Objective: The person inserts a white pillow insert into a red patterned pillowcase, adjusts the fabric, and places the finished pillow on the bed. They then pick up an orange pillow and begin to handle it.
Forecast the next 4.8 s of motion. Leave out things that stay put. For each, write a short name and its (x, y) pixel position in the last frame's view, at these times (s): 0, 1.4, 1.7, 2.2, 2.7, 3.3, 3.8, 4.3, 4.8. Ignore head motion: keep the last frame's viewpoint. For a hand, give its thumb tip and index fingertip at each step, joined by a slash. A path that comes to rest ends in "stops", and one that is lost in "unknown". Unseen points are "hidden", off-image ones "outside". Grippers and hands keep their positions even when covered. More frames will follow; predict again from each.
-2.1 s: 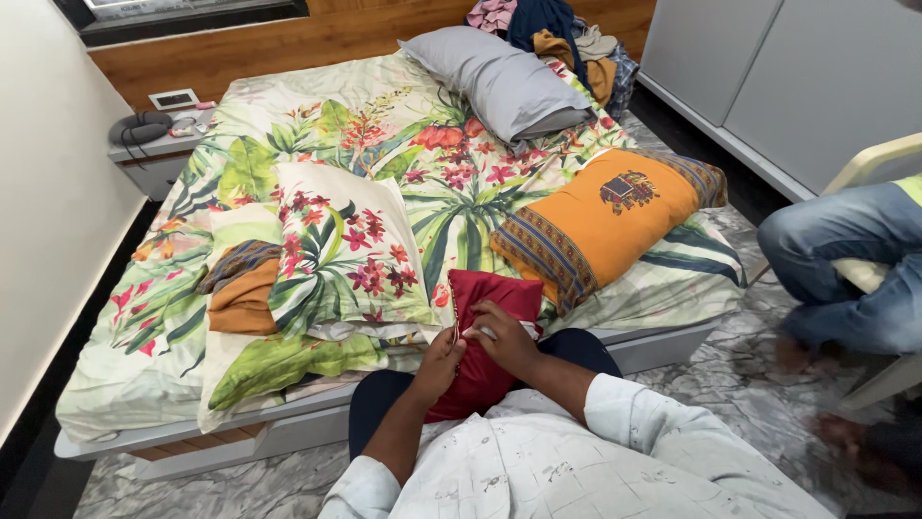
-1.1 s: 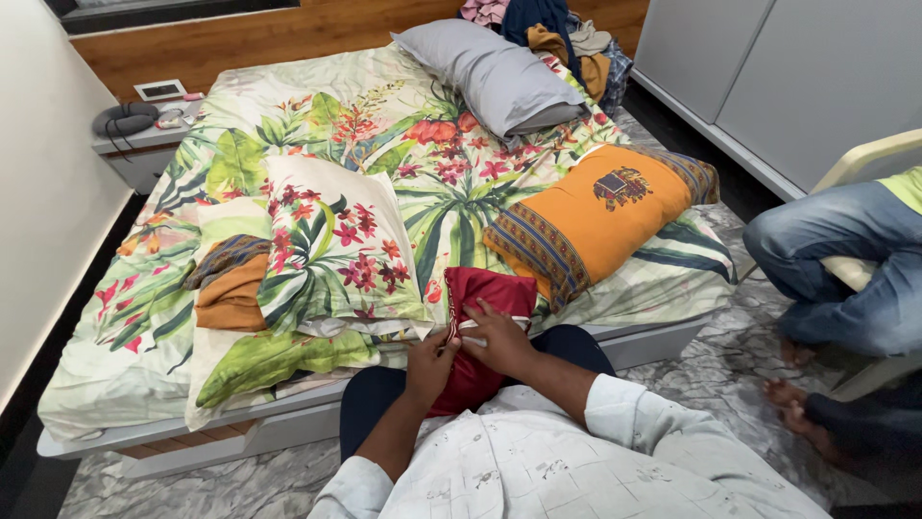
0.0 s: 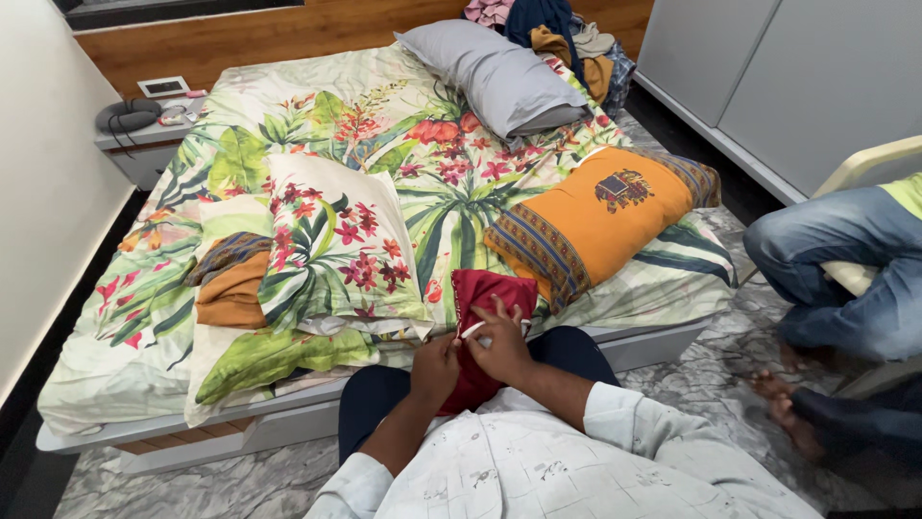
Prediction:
red patterned cushion: (483, 343) (476, 333) (475, 325) (500, 317) (492, 329) (490, 326) (494, 326) (488, 328) (483, 329)
left hand: (457, 340)/(460, 335) (447, 326)/(439, 332) (444, 317)/(440, 307) (454, 320)/(429, 288) (445, 308)/(435, 280) (438, 304)/(439, 323) (444, 306)/(445, 323) (421, 298)/(428, 295) (408, 302)/(420, 301)
right hand: (470, 342)/(472, 343) (494, 338)/(503, 327) (497, 324)/(501, 319) (490, 306)/(481, 297) (471, 319)/(472, 303) (460, 317)/(458, 308) (458, 310)/(469, 312) (502, 292)/(503, 294) (551, 272)/(551, 278)

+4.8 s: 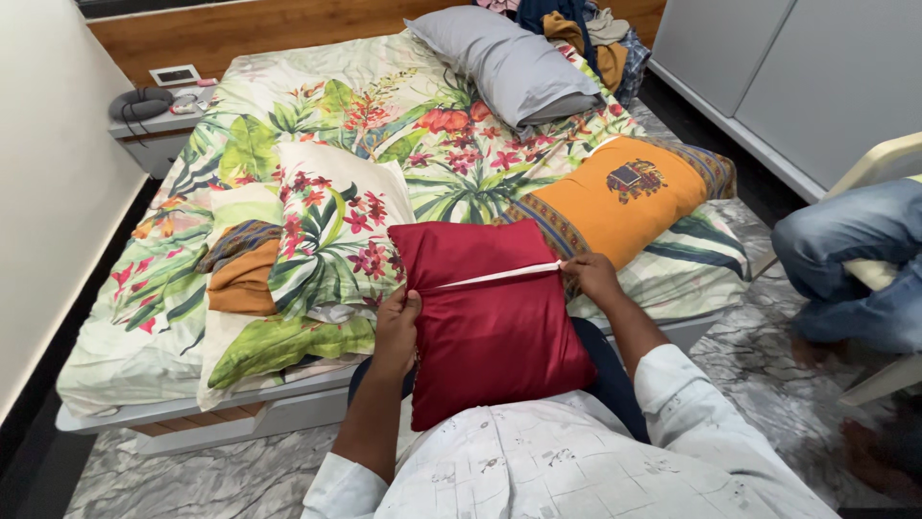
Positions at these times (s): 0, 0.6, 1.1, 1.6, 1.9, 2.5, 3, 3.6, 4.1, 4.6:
red patterned cushion: (490, 320) (489, 320) (490, 314) (503, 256) (449, 309) (461, 297) (463, 302) (467, 331) (469, 329) (463, 319)
left hand: (415, 292)/(427, 291) (422, 301)/(432, 298) (409, 289)/(416, 276) (422, 296)/(432, 284) (395, 308)/(423, 293) (376, 305)/(421, 286) (442, 340)/(442, 339) (434, 366)/(434, 356) (432, 361)/(439, 360) (390, 344)/(399, 331)
right hand: (559, 263)/(559, 269) (554, 260)/(554, 266) (558, 262)/(537, 267) (509, 250)/(534, 230) (454, 394)/(439, 365) (519, 293)/(509, 294) (475, 349)/(481, 338) (512, 304)/(530, 284) (512, 311)/(534, 292) (514, 290)/(519, 295)

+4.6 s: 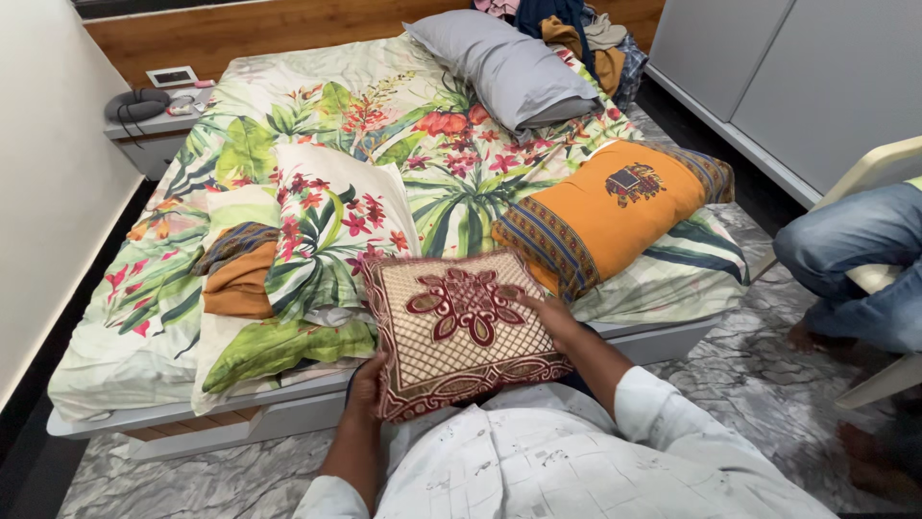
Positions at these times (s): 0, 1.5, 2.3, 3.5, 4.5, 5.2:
red patterned cushion: (461, 323) (429, 332) (437, 334) (443, 336) stops
left hand: (387, 348)/(396, 335) (401, 267)/(380, 226) (407, 274)/(404, 257) (428, 282)/(404, 222) (431, 288)/(369, 204) (417, 280)/(407, 254)
right hand: (512, 294)/(516, 299) (504, 307)/(495, 265) (422, 279)/(419, 266) (442, 207)/(444, 207) (402, 242)/(401, 237) (490, 198)/(493, 193)

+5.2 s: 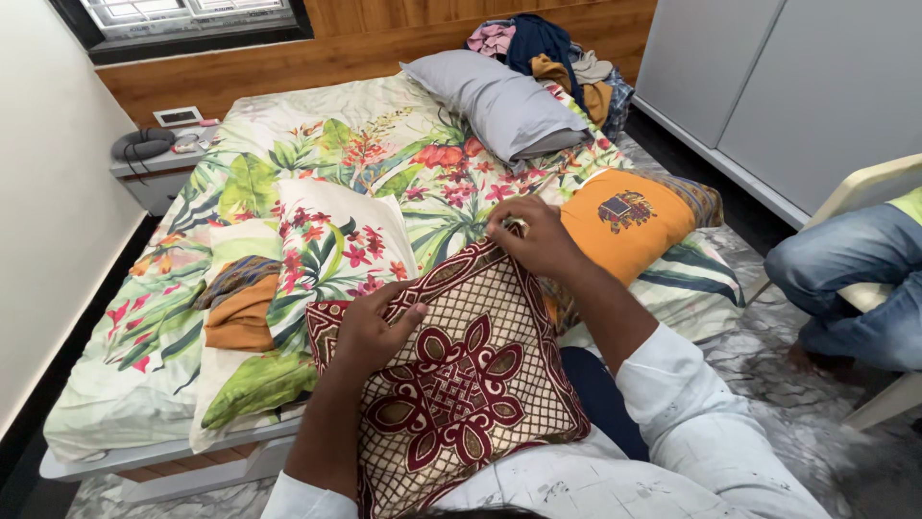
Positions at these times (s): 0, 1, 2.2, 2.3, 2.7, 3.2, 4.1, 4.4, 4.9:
left hand: (423, 309)/(413, 284) (418, 310)/(412, 288) (392, 294)/(398, 294) (393, 295)/(401, 294) (389, 292)/(401, 292) (390, 290)/(398, 290) (387, 295)/(392, 289) (412, 321)/(394, 282) (427, 354)/(426, 342)
right hand: (493, 229)/(495, 224) (512, 253)/(521, 243) (478, 310)/(470, 302) (469, 317)/(459, 310) (449, 316)/(440, 314) (431, 343)/(414, 332) (431, 389)/(426, 368) (448, 363)/(438, 358) (440, 367)/(436, 345)

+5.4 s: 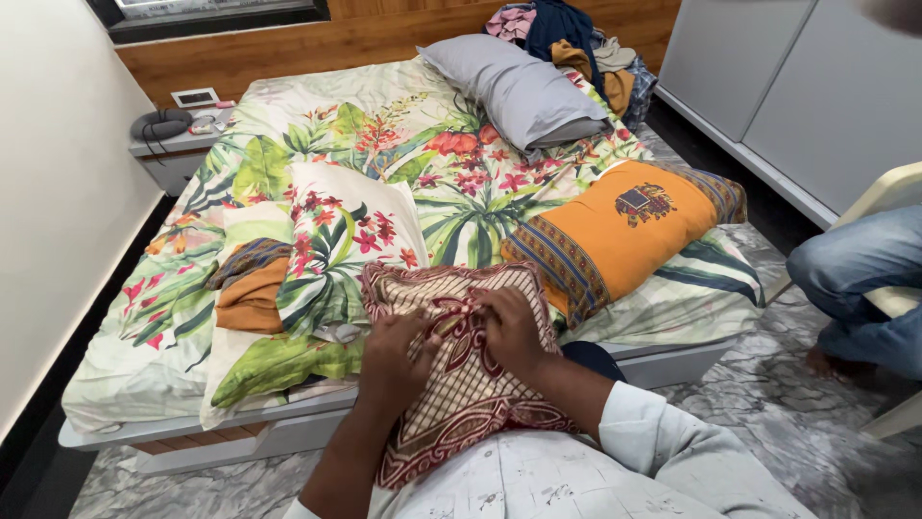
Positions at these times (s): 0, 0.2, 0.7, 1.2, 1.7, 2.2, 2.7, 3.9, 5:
red patterned cushion: (464, 358) (486, 346) (489, 344) (492, 342) (503, 342) (507, 344) (496, 344) (442, 350) (439, 348)
left hand: (434, 342)/(429, 324) (405, 333)/(397, 319) (447, 339)/(449, 339) (459, 351)/(463, 340) (474, 367)/(465, 360) (473, 368)/(469, 350) (449, 349)/(422, 326) (460, 356)/(449, 348) (449, 343)/(445, 342)
right hand: (490, 312)/(479, 301) (494, 294)/(490, 295) (473, 332)/(467, 329) (500, 306)/(496, 307) (497, 303)/(496, 286) (567, 299)/(554, 304) (567, 303)/(554, 309) (505, 354)/(494, 336) (493, 358)/(486, 334)

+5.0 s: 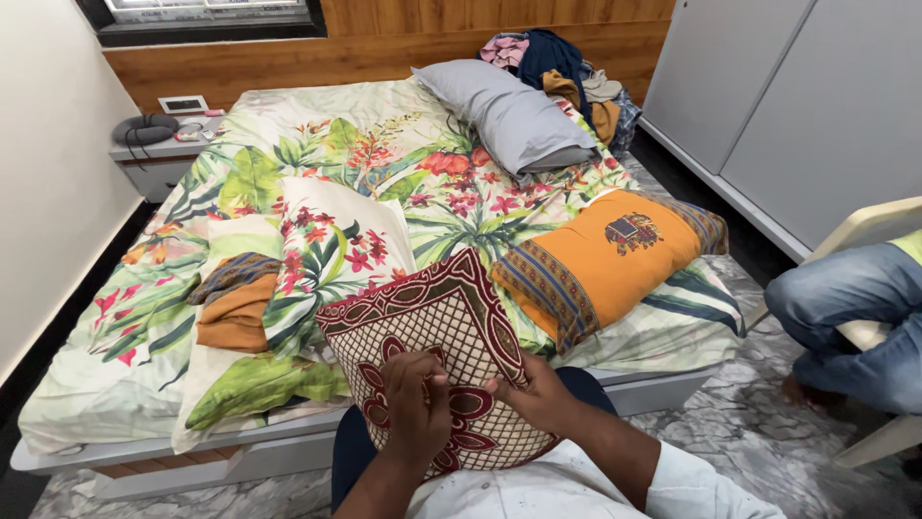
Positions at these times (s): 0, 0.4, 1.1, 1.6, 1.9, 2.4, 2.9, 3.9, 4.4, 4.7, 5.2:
red patterned cushion: (432, 372) (433, 369) (474, 371) (473, 391) (461, 390) (457, 370) (452, 379) (480, 395) (429, 332) (291, 227) (282, 246)
left hand: (443, 368)/(440, 367) (459, 366)/(452, 357) (402, 379)/(419, 385) (428, 390)/(417, 364) (419, 385)/(412, 369) (403, 381)/(398, 363) (391, 377)/(399, 368) (426, 405)/(436, 406) (387, 362)/(373, 333) (304, 262)/(308, 257) (312, 282)/(323, 277)
right hand: (487, 383)/(479, 358) (482, 387)/(475, 357) (524, 353)/(528, 330) (500, 363)/(513, 321) (458, 426)/(459, 371) (522, 389)/(534, 367) (528, 385)/(538, 385) (553, 378)/(549, 368) (560, 354)/(544, 362) (541, 366)/(528, 378) (536, 377)/(527, 381)

